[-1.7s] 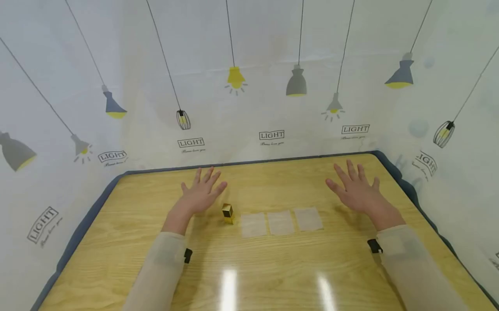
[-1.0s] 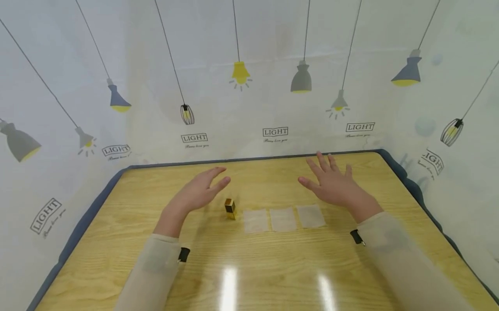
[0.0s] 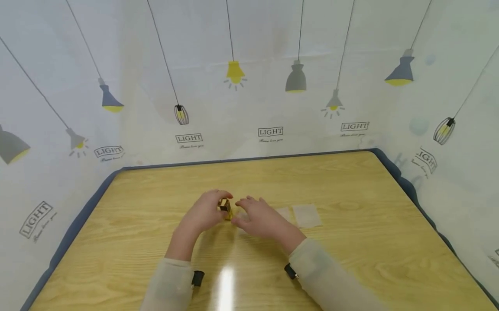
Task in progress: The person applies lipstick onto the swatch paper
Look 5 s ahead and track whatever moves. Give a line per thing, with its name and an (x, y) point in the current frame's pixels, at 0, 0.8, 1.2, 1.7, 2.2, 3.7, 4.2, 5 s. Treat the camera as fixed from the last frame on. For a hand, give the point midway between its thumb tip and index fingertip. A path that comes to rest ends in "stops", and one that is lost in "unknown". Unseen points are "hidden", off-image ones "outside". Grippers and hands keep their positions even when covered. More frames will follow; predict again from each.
gold lipstick tube with red tip: (226, 214) (226, 203) (235, 203) (250, 208) (256, 214) (255, 223) (250, 221) (241, 208)
square gold lipstick cap: (225, 206) (239, 199) (251, 200) (267, 206) (275, 214) (275, 223) (279, 219) (292, 206)
left hand: (232, 203) (238, 194) (246, 199) (255, 206) (263, 213) (265, 221) (259, 211) (246, 206)
right hand: (235, 210) (235, 196) (253, 191) (264, 203) (262, 216) (263, 222) (267, 219) (283, 206)

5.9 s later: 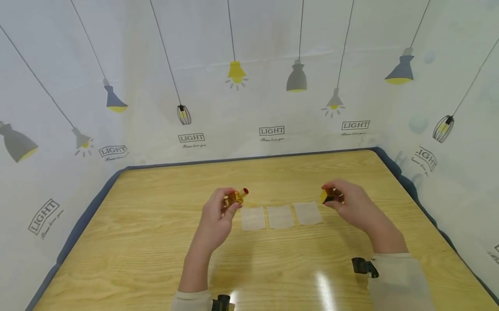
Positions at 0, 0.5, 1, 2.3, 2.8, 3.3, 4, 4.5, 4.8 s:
gold lipstick tube with red tip: (238, 196) (239, 197) (241, 199) (252, 196) (258, 195) (266, 195) (275, 196) (275, 202) (276, 199)
square gold lipstick cap: (329, 196) (339, 208) (340, 213) hidden (336, 217) stops
left hand: (240, 196) (242, 197) (243, 198) (253, 198) (260, 195) (266, 196) (274, 198) (277, 202) (279, 203)
right hand: (320, 194) (328, 207) (331, 211) (297, 193) (268, 199) (267, 201) (270, 193) stops

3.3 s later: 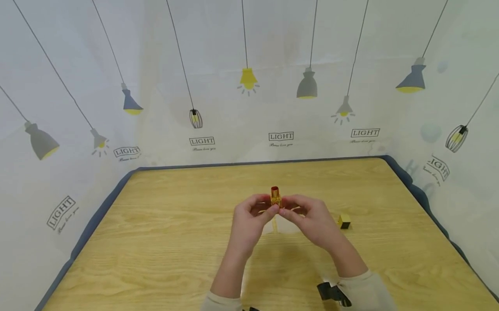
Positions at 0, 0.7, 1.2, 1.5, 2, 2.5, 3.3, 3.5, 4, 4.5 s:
gold lipstick tube with red tip: (276, 199) (285, 199) (285, 205) (286, 203) (285, 202) (290, 204) (291, 203) (289, 210) stops
left hand: (276, 199) (284, 202) (287, 205) (289, 207) (288, 206) (289, 208) (292, 203) (290, 208) (287, 213) (291, 214)
right hand: (277, 205) (280, 197) (280, 201) (282, 199) (281, 197) (286, 198) (285, 198) (285, 200) (282, 206) (282, 204)

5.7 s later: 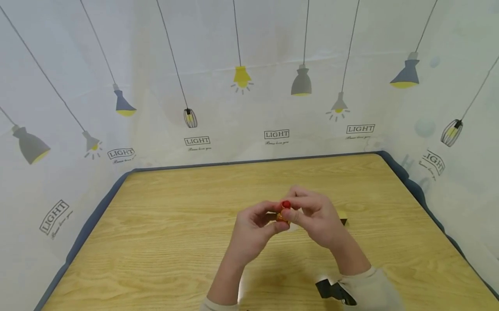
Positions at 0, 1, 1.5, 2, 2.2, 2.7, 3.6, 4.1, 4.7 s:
gold lipstick tube with red tip: (284, 213) (282, 214) (279, 229) (279, 218) (279, 215) (272, 202) (242, 199) (243, 207) (246, 211)
left hand: (288, 212) (287, 216) (280, 226) (280, 212) (281, 210) (273, 199) (244, 198) (246, 205) (248, 209)
right hand: (279, 210) (278, 213) (273, 220) (274, 213) (275, 208) (276, 198) (267, 209) (263, 216) (263, 218)

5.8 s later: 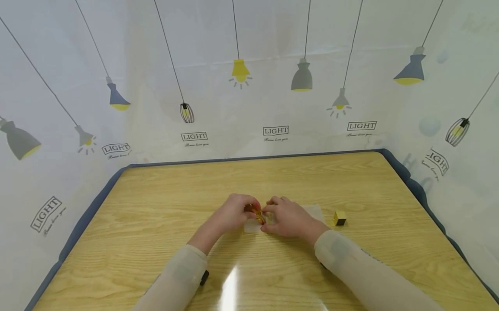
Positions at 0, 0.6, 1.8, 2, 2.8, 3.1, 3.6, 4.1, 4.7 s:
gold lipstick tube with red tip: (257, 216) (248, 209) (258, 216) (259, 218) (239, 207) (239, 205) (248, 202) (264, 202) (275, 207)
left hand: (259, 211) (249, 204) (258, 210) (258, 211) (239, 202) (240, 198) (247, 195) (261, 199) (272, 202)
right hand: (261, 217) (261, 217) (261, 217) (261, 217) (260, 217) (261, 217) (264, 205) (284, 214) (287, 214)

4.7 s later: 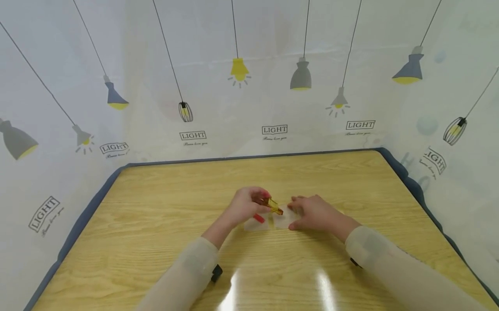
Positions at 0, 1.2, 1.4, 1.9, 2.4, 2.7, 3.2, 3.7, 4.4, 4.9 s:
gold lipstick tube with red tip: (274, 206) (277, 205) (273, 202) (282, 207) (283, 209) (270, 200) (272, 195) (278, 197) (292, 200) (301, 201)
left hand: (271, 201) (276, 199) (272, 196) (279, 199) (280, 201) (269, 195) (270, 189) (275, 191) (289, 194) (298, 194)

